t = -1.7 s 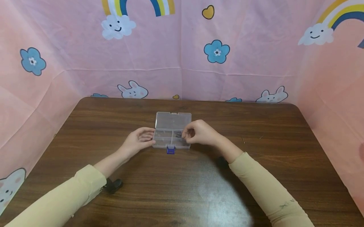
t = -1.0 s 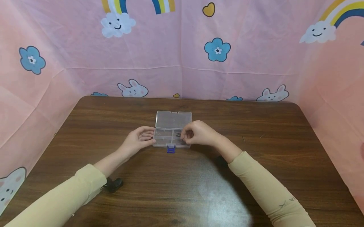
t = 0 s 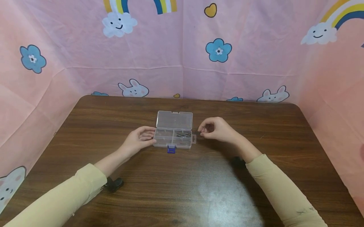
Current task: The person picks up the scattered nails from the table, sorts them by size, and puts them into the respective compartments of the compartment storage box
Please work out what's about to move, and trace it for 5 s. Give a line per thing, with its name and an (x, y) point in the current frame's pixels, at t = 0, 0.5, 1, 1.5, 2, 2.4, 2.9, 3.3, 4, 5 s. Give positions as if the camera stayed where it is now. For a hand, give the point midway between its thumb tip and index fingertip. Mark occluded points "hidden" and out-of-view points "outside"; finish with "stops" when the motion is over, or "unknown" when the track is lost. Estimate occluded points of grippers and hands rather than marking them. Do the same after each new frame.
small metal nail: (244, 140) (244, 140) (244, 140) (244, 140) (244, 140) (244, 140) (245, 139) (246, 140) (240, 134) (204, 131)
right hand: (194, 133) (213, 130) (226, 131) (234, 133) (238, 138) (238, 141) (239, 140) (241, 140) (234, 134) (199, 130)

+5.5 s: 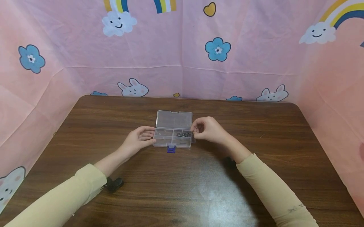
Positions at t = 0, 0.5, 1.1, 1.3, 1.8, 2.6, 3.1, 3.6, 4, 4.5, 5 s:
small metal nail: (193, 133) (186, 137) (183, 139) (183, 139) hidden hidden hidden hidden hidden hidden hidden
right hand: (188, 133) (181, 137) (179, 139) (179, 139) (180, 138) (203, 127) (222, 123) (238, 121) (248, 123) (254, 129) (257, 134)

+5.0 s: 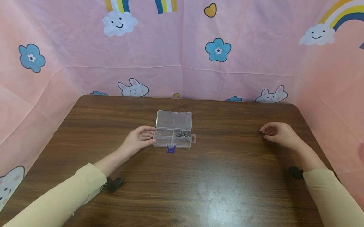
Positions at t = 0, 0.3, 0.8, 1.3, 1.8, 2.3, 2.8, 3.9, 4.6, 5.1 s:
small metal nail: (262, 137) (262, 137) (262, 136) (261, 136) (261, 134) (255, 129) (239, 124) (205, 128) (188, 133) (184, 137)
right hand: (256, 134) (257, 136) (257, 136) (256, 136) (255, 134) (249, 128) (233, 124) (198, 126) (183, 132) (179, 136)

